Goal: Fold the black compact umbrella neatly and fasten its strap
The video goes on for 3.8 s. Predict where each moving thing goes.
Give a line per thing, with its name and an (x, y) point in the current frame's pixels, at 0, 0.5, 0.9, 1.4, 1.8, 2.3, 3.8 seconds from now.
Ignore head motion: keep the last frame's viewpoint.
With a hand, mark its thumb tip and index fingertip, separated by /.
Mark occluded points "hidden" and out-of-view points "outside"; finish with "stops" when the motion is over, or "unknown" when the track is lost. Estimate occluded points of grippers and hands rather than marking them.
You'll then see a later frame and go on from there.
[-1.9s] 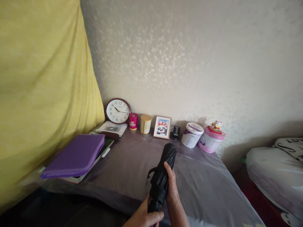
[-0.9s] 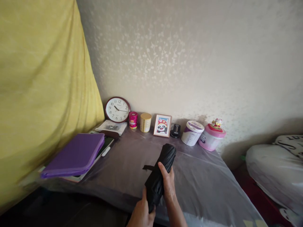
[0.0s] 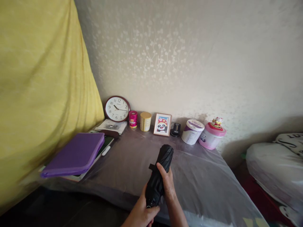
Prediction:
black compact umbrella: (159, 176) (155, 174) stops
left hand: (158, 205)/(152, 182) (143, 198)/(143, 173) (141, 198)/(143, 174) (140, 197)/(143, 174) (140, 199)/(144, 175) (141, 199)/(142, 175) (140, 198)/(144, 178)
right hand: (159, 164)/(160, 162) (157, 167)/(156, 162) (159, 171)/(157, 171) (159, 172)/(156, 172) (156, 169)/(154, 170) (158, 166)/(156, 168) (155, 169)/(155, 172)

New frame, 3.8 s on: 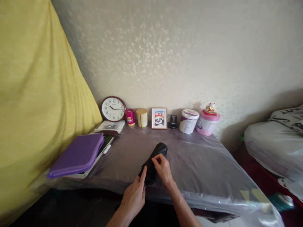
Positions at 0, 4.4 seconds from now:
right hand: (154, 158)/(154, 161) (174, 168)/(171, 171)

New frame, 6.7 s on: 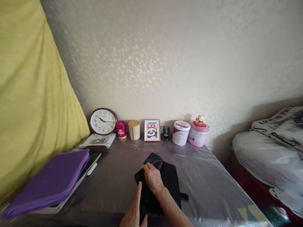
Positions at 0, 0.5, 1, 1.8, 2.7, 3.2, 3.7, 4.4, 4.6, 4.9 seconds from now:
black compact umbrella: (156, 187) (154, 185) (153, 183) (154, 184) (152, 180) stops
left hand: (141, 216)/(140, 185) (142, 216)/(145, 188) (143, 216)/(142, 187) (144, 215)/(139, 189) (143, 209)/(137, 187) (143, 209)/(137, 188) (143, 209)/(137, 191) (145, 207)/(145, 185) (145, 210)/(146, 188) (145, 205)/(144, 188)
right hand: (145, 169)/(142, 170) (145, 172)/(141, 173) (145, 176)/(142, 175) (166, 160)/(166, 156) (171, 180)/(171, 178) (150, 169)/(151, 163) (143, 173)/(147, 164) (144, 173)/(146, 165) (143, 173)/(144, 165) (139, 176)/(136, 173)

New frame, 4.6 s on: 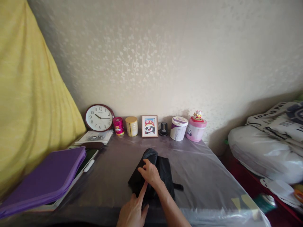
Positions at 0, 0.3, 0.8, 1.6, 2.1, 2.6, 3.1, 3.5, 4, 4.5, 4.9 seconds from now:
left hand: (143, 203)/(145, 182) (144, 199)/(143, 183) (142, 199)/(141, 184) (141, 198)/(137, 179) (142, 197)/(136, 180) (142, 197)/(136, 181) (142, 197)/(136, 180) (142, 197)/(136, 180) (142, 198)/(136, 180) (142, 197)/(137, 185) (140, 198)/(132, 182)
right hand: (141, 169)/(143, 161) (138, 172)/(134, 169) (138, 174)/(133, 176) (148, 154)/(146, 150) (167, 164)/(166, 159) (172, 168)/(171, 167) (169, 164)/(167, 168) (168, 162)/(166, 165) (156, 154)/(154, 155) (145, 156)/(146, 154) (143, 158)/(144, 156)

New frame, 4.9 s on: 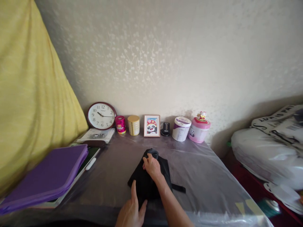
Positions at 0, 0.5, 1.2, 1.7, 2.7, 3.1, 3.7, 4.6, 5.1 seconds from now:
left hand: (142, 199)/(134, 182) (144, 202)/(144, 179) (143, 200)/(141, 179) (143, 200)/(140, 179) (144, 199)/(139, 179) (144, 199)/(139, 179) (143, 197)/(137, 179) (143, 200)/(138, 182) (142, 200)/(136, 184)
right hand: (145, 158)/(146, 156) (144, 162)/(141, 159) (150, 158)/(147, 155) (148, 162)/(144, 160) (171, 168)/(169, 167) (168, 164)/(166, 167) (168, 161)/(167, 168) (147, 157)/(149, 152) (141, 174)/(138, 174)

